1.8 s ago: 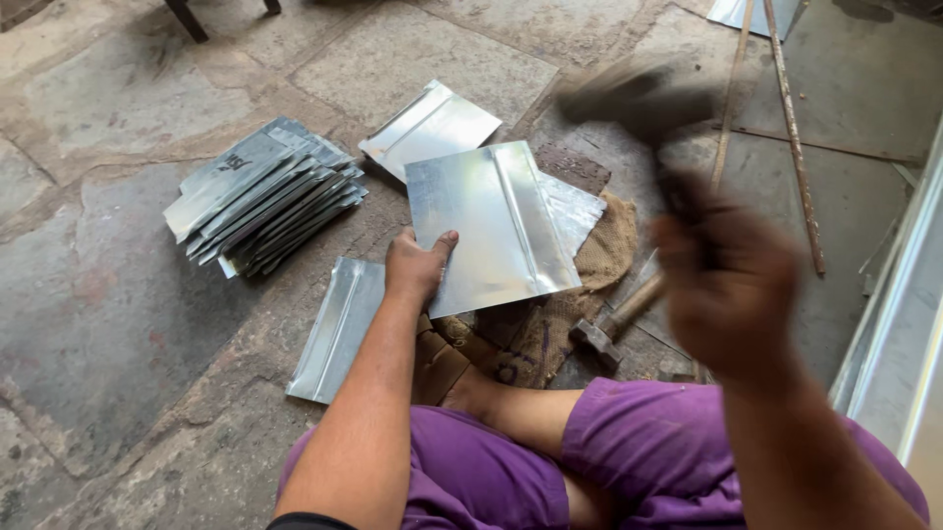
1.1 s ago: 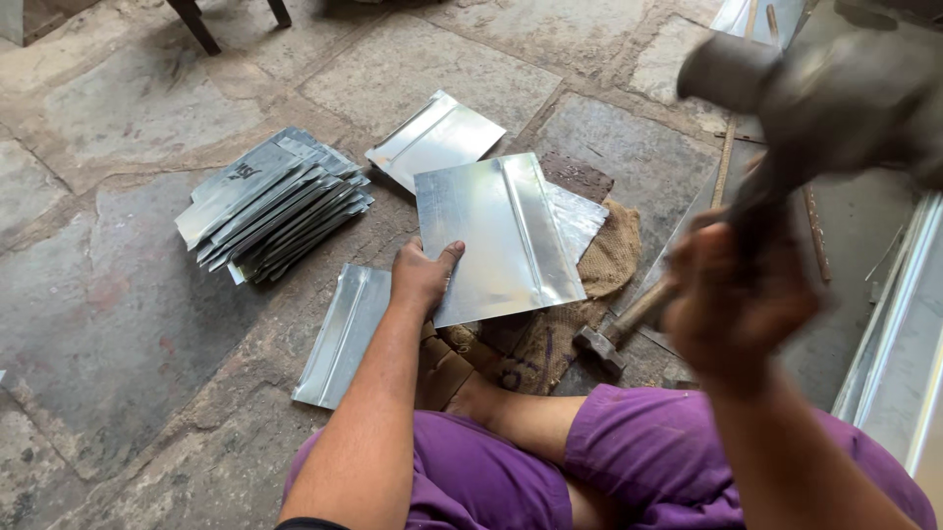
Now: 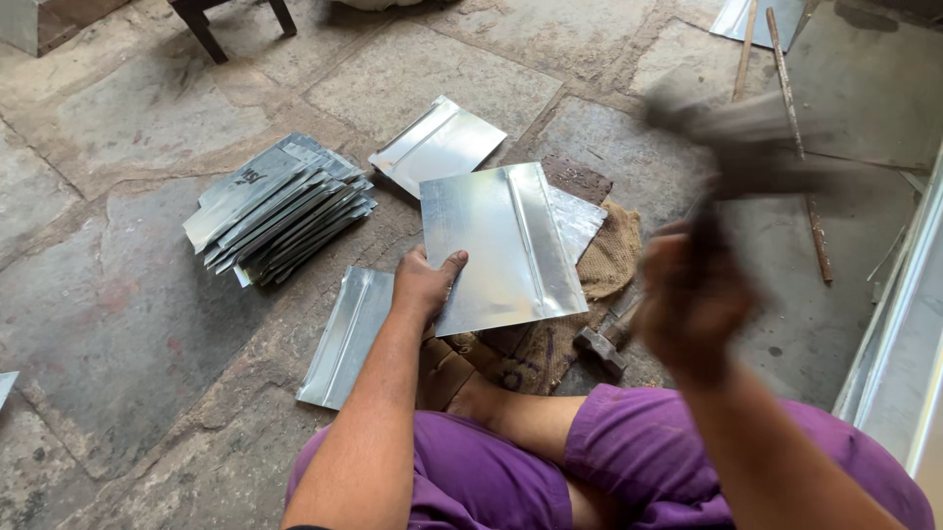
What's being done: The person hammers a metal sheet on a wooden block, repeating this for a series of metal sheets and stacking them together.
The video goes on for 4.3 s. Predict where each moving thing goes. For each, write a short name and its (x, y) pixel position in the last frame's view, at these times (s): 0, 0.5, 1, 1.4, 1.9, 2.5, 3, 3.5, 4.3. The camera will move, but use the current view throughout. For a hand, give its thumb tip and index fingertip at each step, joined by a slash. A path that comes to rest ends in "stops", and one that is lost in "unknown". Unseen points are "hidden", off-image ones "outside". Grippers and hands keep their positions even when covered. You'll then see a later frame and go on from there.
ball-peen hammer: (722, 184) (761, 176) (762, 142) (629, 144) (613, 148) (708, 109) (656, 114) (658, 109) (623, 181)
ridged metal sheet: (501, 247) (502, 255) (502, 257) (505, 261) (505, 265) (502, 269) stops
left hand: (465, 254)/(445, 254) (465, 260)/(444, 259) (464, 262)/(447, 260) (466, 267)/(446, 262) (467, 271)/(448, 267) (468, 274)/(452, 267) (469, 275)/(451, 270) (469, 278)/(453, 271) (469, 281)/(446, 275)
right hand: (646, 239)/(642, 236) (667, 250)/(673, 218) (688, 235)/(692, 184) (643, 237)/(655, 186) (626, 226)/(632, 185) (663, 214)/(679, 162) (645, 220)/(654, 177) (651, 202)/(663, 164) (608, 234)/(611, 208)

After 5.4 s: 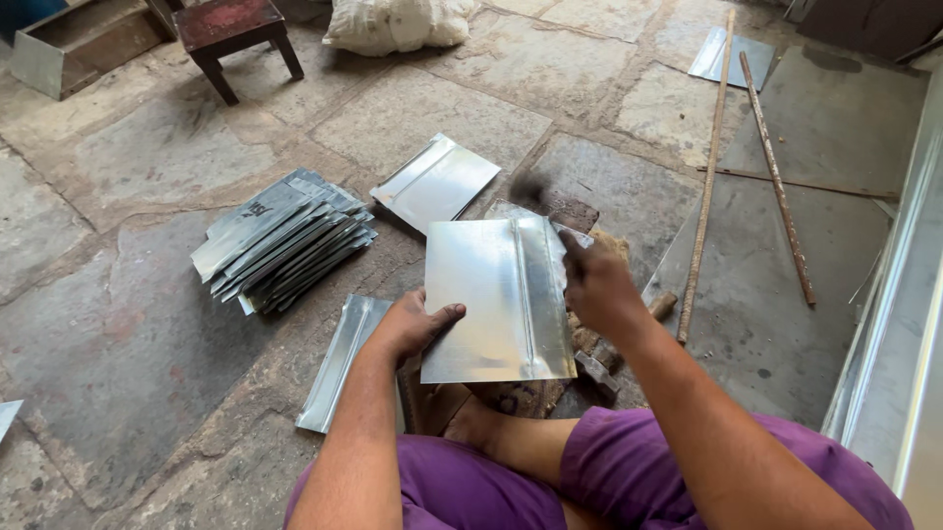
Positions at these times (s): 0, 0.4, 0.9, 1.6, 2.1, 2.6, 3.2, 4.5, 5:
ball-peen hammer: (548, 215) (572, 174) (743, 149) (588, 207) (603, 190) (588, 223) (822, 212) (577, 241) (550, 272)
ridged metal sheet: (497, 300) (496, 301) (489, 291) (484, 284) (471, 272) (447, 267) (480, 267) (464, 251) (468, 250)
left hand: (463, 309)/(449, 302) (462, 309)/(448, 303) (442, 284)/(439, 288) (428, 279)/(426, 283) (414, 271)/(410, 277) (395, 268)/(394, 276) (409, 267)/(405, 250) (455, 257)/(410, 251) (454, 259)/(410, 254)
right hand: (568, 251)/(570, 218) (575, 231)/(577, 196) (741, 188)/(717, 202) (608, 265)/(617, 231) (613, 256)/(617, 228) (598, 269)/(607, 248) (777, 241)/(752, 216) (593, 283)/(599, 278) (567, 304)/(572, 292)

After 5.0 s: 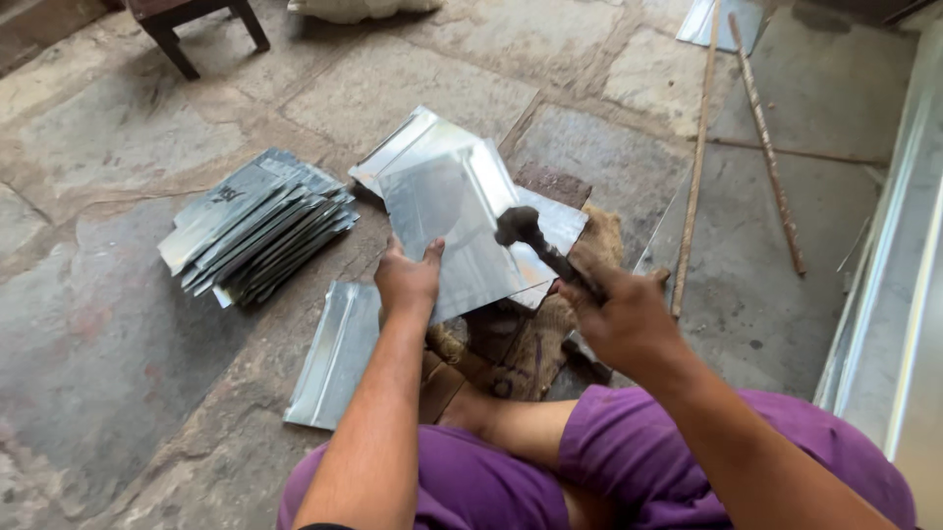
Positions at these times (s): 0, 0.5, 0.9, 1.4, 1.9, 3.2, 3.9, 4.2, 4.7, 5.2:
ball-peen hammer: (545, 253) (533, 254) (829, 263) (848, 274) (720, 114) (880, 217) (738, 167) (607, 146) (549, 213) (539, 229)
ridged metal sheet: (457, 231) (465, 234) (482, 239) (481, 242) (484, 243) (488, 253) (486, 259) (486, 264) (483, 269) (478, 268)
left hand: (442, 241)/(395, 238) (442, 240)/(399, 238) (450, 245)/(404, 240) (449, 251)/(402, 243) (447, 252)/(415, 245) (449, 261)/(417, 253) (450, 265)/(411, 253) (451, 272)/(421, 260) (446, 271)/(423, 257) (444, 273)/(409, 252)
right hand: (564, 287)/(569, 274) (577, 285)/(564, 252) (733, 270)/(714, 267) (760, 271)/(743, 253) (706, 254)/(723, 224) (754, 243)/(737, 248) (646, 255)/(640, 251) (636, 248)/(647, 206) (589, 270)/(587, 256) (581, 261)/(579, 247)

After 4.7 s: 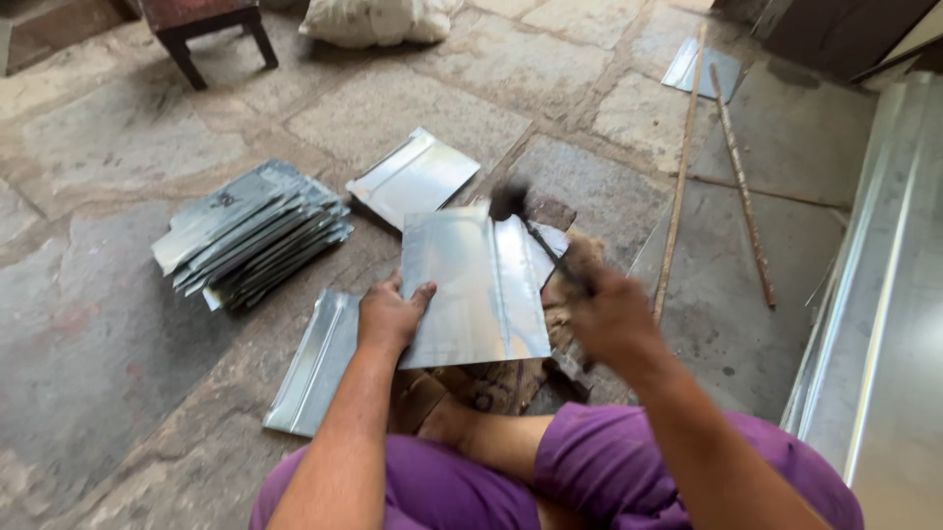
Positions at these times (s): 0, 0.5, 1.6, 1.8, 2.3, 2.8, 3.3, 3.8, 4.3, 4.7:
ball-peen hammer: (533, 231) (524, 245) (527, 235) (549, 159) (528, 195) (543, 242) (455, 233) (498, 247) (540, 262) (540, 262)
ridged metal sheet: (470, 286) (467, 284) (470, 289) (467, 290) (470, 289) (433, 289) outside outside stops
ridged metal sheet: (318, 364) (318, 364) (318, 364) (318, 364) (318, 364) (318, 364) (318, 364) (318, 364) (318, 364) (343, 360)
left hand: (434, 282)/(412, 269) (432, 285)/(400, 263) (432, 288)/(401, 270) (428, 289)/(395, 270) (430, 288)/(403, 271) (371, 265)/(375, 271) outside (206, 387)/(213, 402) (293, 365)/(287, 357) (293, 372)/(285, 359)
right hand: (568, 286)/(567, 273) (561, 278)/(560, 265) (561, 266)/(555, 227) (572, 246)/(579, 201) (551, 267)/(549, 231) (555, 282)/(560, 263) (418, 400)/(417, 360) (410, 424)/(406, 379) (572, 290)/(595, 248) (559, 295)/(579, 254)

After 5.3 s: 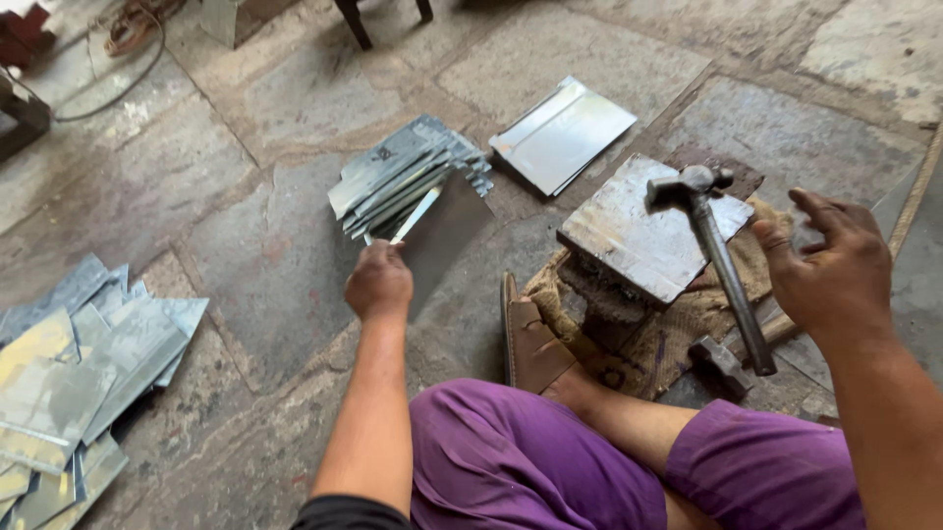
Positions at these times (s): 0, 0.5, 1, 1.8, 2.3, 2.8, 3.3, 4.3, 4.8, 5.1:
ball-peen hammer: (707, 233) (707, 233) (707, 233) (707, 233) (707, 233) (707, 233) (707, 233) (712, 229) outside outside
ridged metal sheet: (435, 236) (482, 201) (514, 148) (501, 151) (599, 178) (679, 160) (671, 321) (563, 254) (585, 230) (615, 200)
left hand: (393, 239)/(392, 247) (398, 207)/(406, 224) (436, 174)/(454, 198) (445, 215)/(465, 219) (517, 209)/(538, 222) (543, 208)/(518, 190) (621, 309)/(610, 252) (513, 243)/(472, 242) (532, 219)/(504, 220) (579, 197)/(529, 203)
right hand: (761, 226)/(804, 191) outside outside (875, 164)/(861, 160) (720, 202)/(698, 189) (784, 184)/(773, 186) (696, 302)/(670, 287) (723, 269)/(729, 261) outside outside

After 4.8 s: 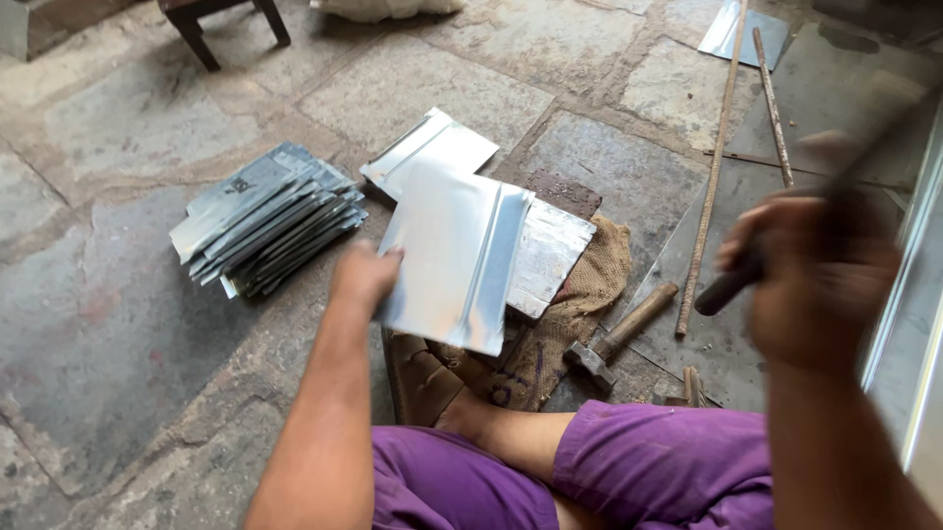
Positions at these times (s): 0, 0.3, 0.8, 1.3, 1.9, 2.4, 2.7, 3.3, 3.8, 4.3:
ball-peen hammer: (847, 184) (872, 277) (633, 226) (579, 278) (590, 261) (565, 277) (863, 262) (873, 272) (797, 181) (621, 222)
ridged metal sheet: (455, 258) (481, 230) (472, 226) (466, 222) (468, 227) (466, 234) (464, 240) (464, 244) (465, 258) (459, 263)
left hand: (406, 249)/(379, 251) (449, 225)/(402, 233) (442, 222)/(400, 232) (437, 221)/(392, 228) (438, 224)/(393, 229) (438, 232)/(396, 238) (434, 237)/(386, 238) (432, 239)/(390, 243) (434, 250)/(391, 254) (426, 252)/(379, 247)
right hand: (765, 230)/(769, 213) (850, 306)/(832, 293) (648, 280)/(647, 260) (616, 306)/(614, 293) (620, 295)/(621, 287) (619, 301)/(614, 295) (797, 241)/(795, 236) (835, 229)/(804, 253) (716, 241)/(708, 243) (642, 278)/(640, 270)

